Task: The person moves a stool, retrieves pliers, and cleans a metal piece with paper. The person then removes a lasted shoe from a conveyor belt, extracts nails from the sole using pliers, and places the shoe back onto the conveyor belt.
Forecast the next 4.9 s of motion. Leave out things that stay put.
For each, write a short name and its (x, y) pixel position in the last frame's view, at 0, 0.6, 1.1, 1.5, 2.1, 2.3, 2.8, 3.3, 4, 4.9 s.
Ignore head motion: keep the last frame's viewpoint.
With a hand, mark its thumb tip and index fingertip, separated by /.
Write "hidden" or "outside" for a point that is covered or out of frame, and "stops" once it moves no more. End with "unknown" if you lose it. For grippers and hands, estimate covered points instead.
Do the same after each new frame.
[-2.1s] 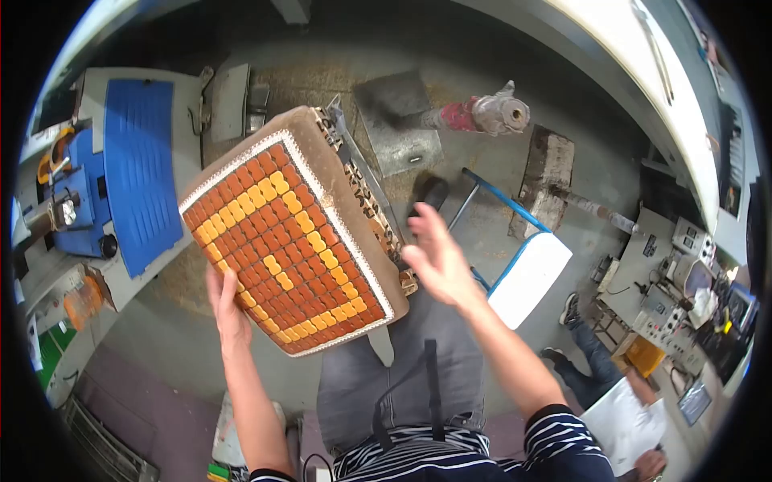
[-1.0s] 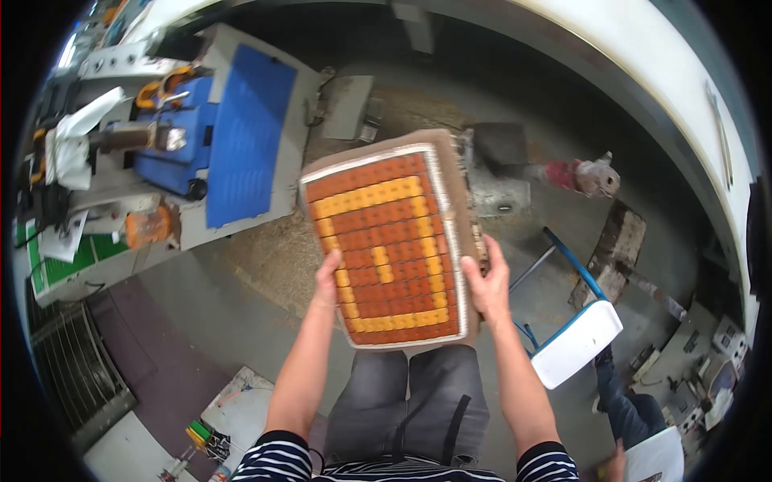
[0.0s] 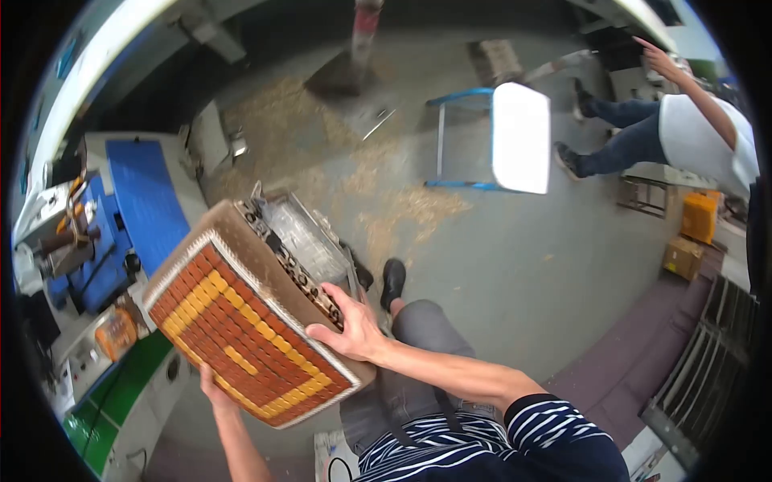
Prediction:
stool with orange patterned cushion: (251, 331) (240, 347) (243, 358) (208, 330) stops
blue stool with white seat: (521, 139) (521, 139) (521, 139) (525, 140) (536, 196) (544, 208) (536, 211) stops
wrapped metal post stand with square base: (363, 36) (363, 36) (363, 36) (363, 36) (351, 45) (331, 44) (283, 64) (274, 68) stops
metal lasting pliers: outside outside outside outside outside outside outside outside (426, 6) outside
left hand: (201, 365)/(215, 337) (205, 364)/(212, 351) (210, 364)/(190, 352) (319, 109)/(283, 87) (371, 35)/(361, 24) (338, 32)/(328, 22) (294, 60)/(281, 52) (400, 49)/(373, 44) (439, 12)/(436, 11) outside
right hand: (307, 332)/(325, 283) (302, 358)/(294, 320) (452, 186)/(457, 174) (557, 132)/(563, 142) (564, 183)/(559, 192) (569, 193)/(569, 203) outside outside (569, 157)/(572, 160) (567, 152)/(567, 156)

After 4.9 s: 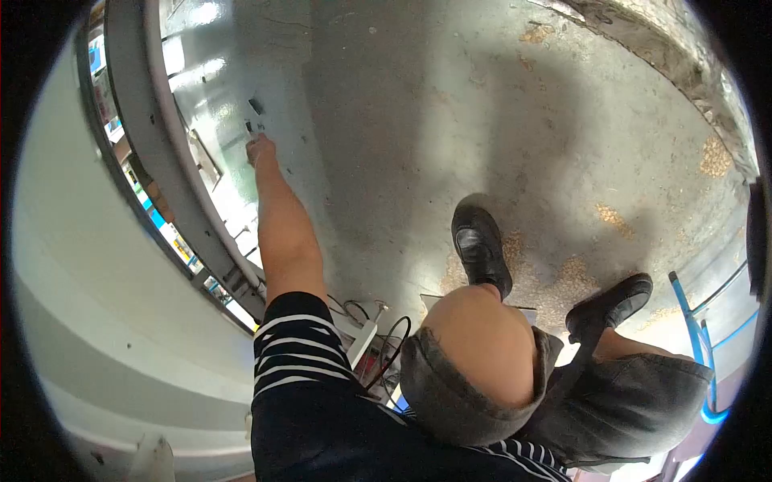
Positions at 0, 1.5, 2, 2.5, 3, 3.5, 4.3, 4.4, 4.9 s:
metal lasting pliers: (253, 129) (308, 54) (546, 61) hidden hidden hidden hidden hidden hidden
left hand: (262, 133)/(256, 142) (334, 76)/(322, 75) (731, 310)/(736, 194) unknown

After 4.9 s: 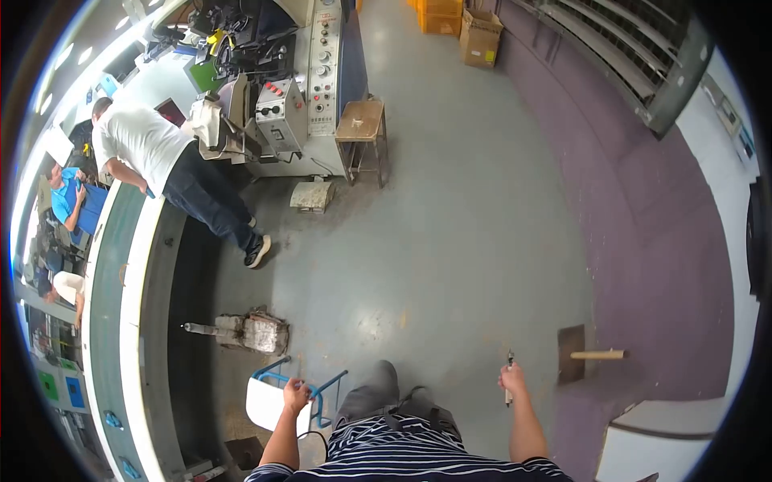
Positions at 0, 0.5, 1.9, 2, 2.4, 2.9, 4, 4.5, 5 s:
metal lasting pliers: (509, 376) (522, 293) hidden hidden (467, 22) hidden outside outside outside
small metal pin: hidden hidden (423, 15) (427, 14) (415, 1) outside hidden hidden hidden
left hand: (307, 387)/(303, 381) (321, 242)/(320, 244) (423, 14)/(423, 15) (426, 13)/(426, 14) outside/(414, 1) outside outside outside outside
right hand: (502, 368)/(503, 370) (514, 291)/(514, 294) (468, 68)/(470, 67) (466, 65)/(467, 65) (464, 22)/(464, 22) (445, 27)/(445, 28) outside outside outside

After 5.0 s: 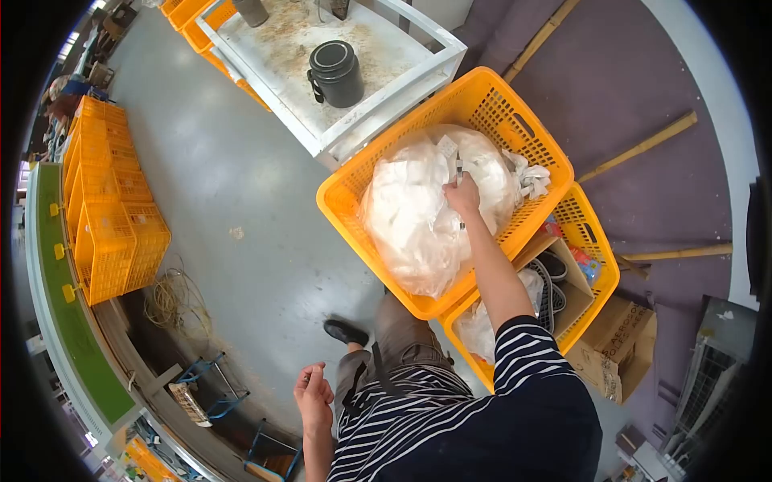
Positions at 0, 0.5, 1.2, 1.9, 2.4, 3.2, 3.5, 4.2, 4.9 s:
metal lasting pliers: (460, 183) (495, 196) (460, 265) (474, 263) (501, 244) (487, 257) (512, 295) (518, 418) (511, 480)
small metal pin: hidden hidden (391, 236) hidden hidden (422, 231) (447, 278) (496, 375) outside
piece of white paper: (444, 171) (454, 195) (427, 255) (427, 242) (370, 175) (467, 242) (501, 268) (524, 398) outside
left hand: (315, 367)/(321, 367) (372, 266)/(378, 276) (427, 245)/(419, 245) (414, 214)/(417, 228) (361, 175)/(369, 183) (450, 243)/(443, 237) (452, 202)/(444, 188) (509, 396)/(507, 385) outside
right hand: (446, 187)/(455, 183) (476, 203)/(484, 196) (428, 260)/(448, 258) (449, 250)/(460, 251) (473, 231)/(482, 235) (470, 245)/(471, 246) (508, 278)/(507, 273) (521, 407)/(520, 400) (514, 478)/(510, 476)

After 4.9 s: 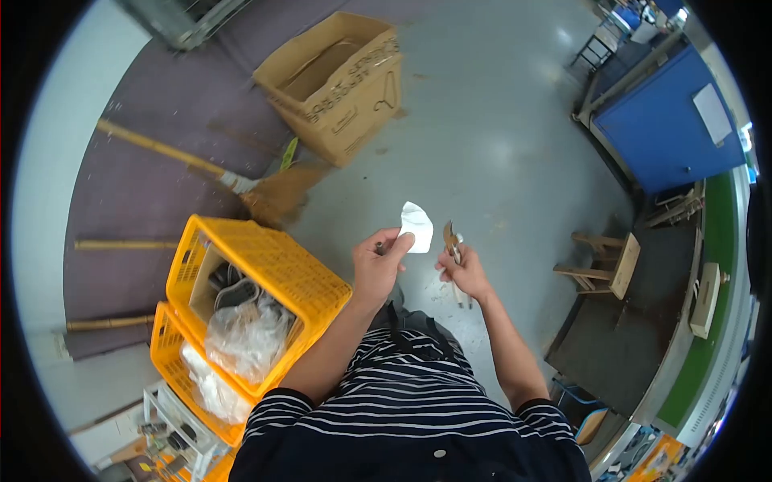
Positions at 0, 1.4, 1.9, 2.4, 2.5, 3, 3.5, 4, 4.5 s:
metal lasting pliers: (455, 255) outside outside outside outside outside (599, 4) (610, 8) (618, 14)
small metal pin: (381, 247) outside outside outside outside outside outside outside outside
piece of white paper: (415, 228) outside outside outside outside outside (594, 1) (606, 6) (614, 11)
left hand: (404, 235)/(407, 232) outside outside outside outside outside outside outside outside
right hand: (441, 258)/(446, 260) outside outside outside outside outside (595, 2)/(595, 2) (607, 6)/(607, 6) (616, 12)/(616, 13)

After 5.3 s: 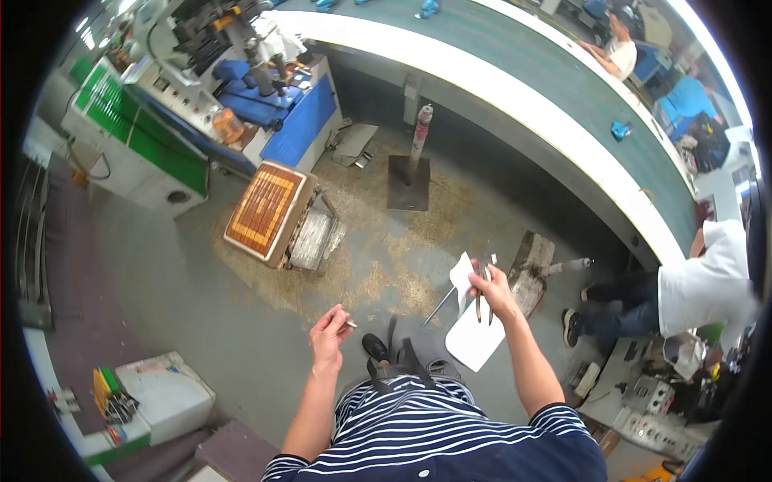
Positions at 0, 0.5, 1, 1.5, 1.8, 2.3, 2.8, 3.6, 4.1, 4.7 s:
metal lasting pliers: (485, 284) (449, 115) (431, 91) (437, 101) (426, 92) (437, 110) (441, 109) (441, 110) (442, 113) (450, 120)
small metal pin: (349, 323) (378, 164) (399, 113) (413, 93) (414, 102) (416, 111) (427, 99) (434, 101) stops
piece of white paper: (461, 278) (434, 114) (424, 98) (426, 102) (422, 100) (428, 112) (430, 106) (431, 101) stops
left hand: (341, 313)/(341, 307) (369, 156)/(369, 157) (395, 105)/(395, 111) (413, 90)/(413, 93) (411, 96)/(414, 100) (419, 108)/(419, 110) (428, 100)/(428, 97) (434, 100)/(437, 95) stops
right hand: (471, 275)/(470, 265) (438, 113)/(438, 108) (425, 92)/(420, 89) (430, 100)/(427, 100) (421, 93)/(418, 93) (432, 110)/(436, 114) (430, 106)/(434, 111) (434, 108)/(434, 111) (435, 110)/(435, 113) (443, 114)/(444, 119)

